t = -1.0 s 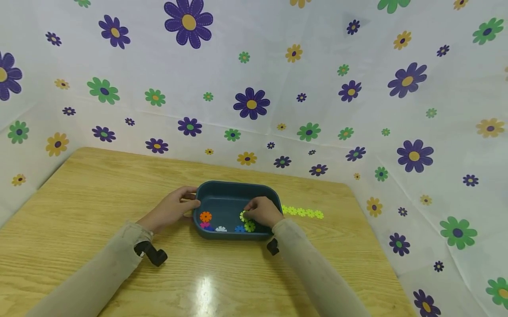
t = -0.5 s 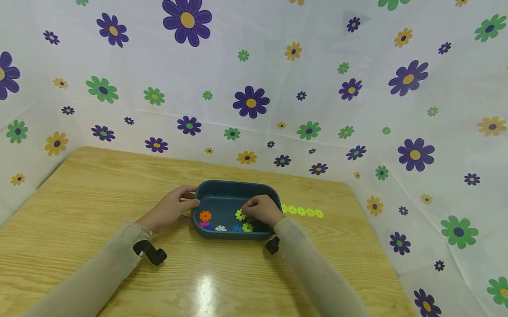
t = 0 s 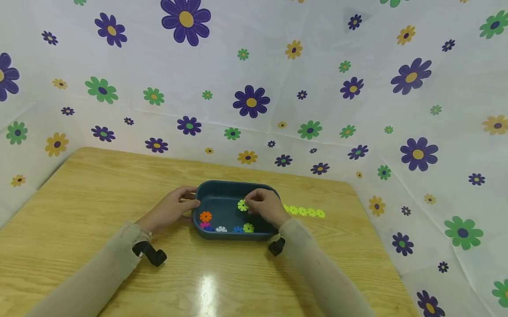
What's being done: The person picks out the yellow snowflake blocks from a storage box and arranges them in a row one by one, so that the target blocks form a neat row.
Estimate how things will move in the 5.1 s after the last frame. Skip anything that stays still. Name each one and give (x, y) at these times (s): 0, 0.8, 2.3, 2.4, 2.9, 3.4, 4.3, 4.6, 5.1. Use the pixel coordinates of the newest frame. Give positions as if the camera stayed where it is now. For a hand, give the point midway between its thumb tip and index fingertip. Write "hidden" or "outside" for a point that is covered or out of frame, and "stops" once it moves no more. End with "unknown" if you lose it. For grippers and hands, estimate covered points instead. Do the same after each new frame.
yellow snowflake block: (243, 205) (324, 204) (329, 214) stops
right hand: (247, 201) (326, 200) (328, 208) (325, 206) (280, 199) (258, 207) (245, 220) stops

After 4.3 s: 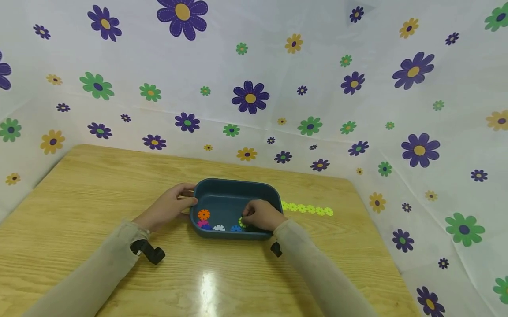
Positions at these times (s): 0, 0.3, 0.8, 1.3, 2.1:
yellow snowflake block: (243, 222) (243, 221) (243, 220) (243, 217) (311, 194)
right hand: (244, 218) (244, 219) (243, 219) (245, 214) (310, 188)

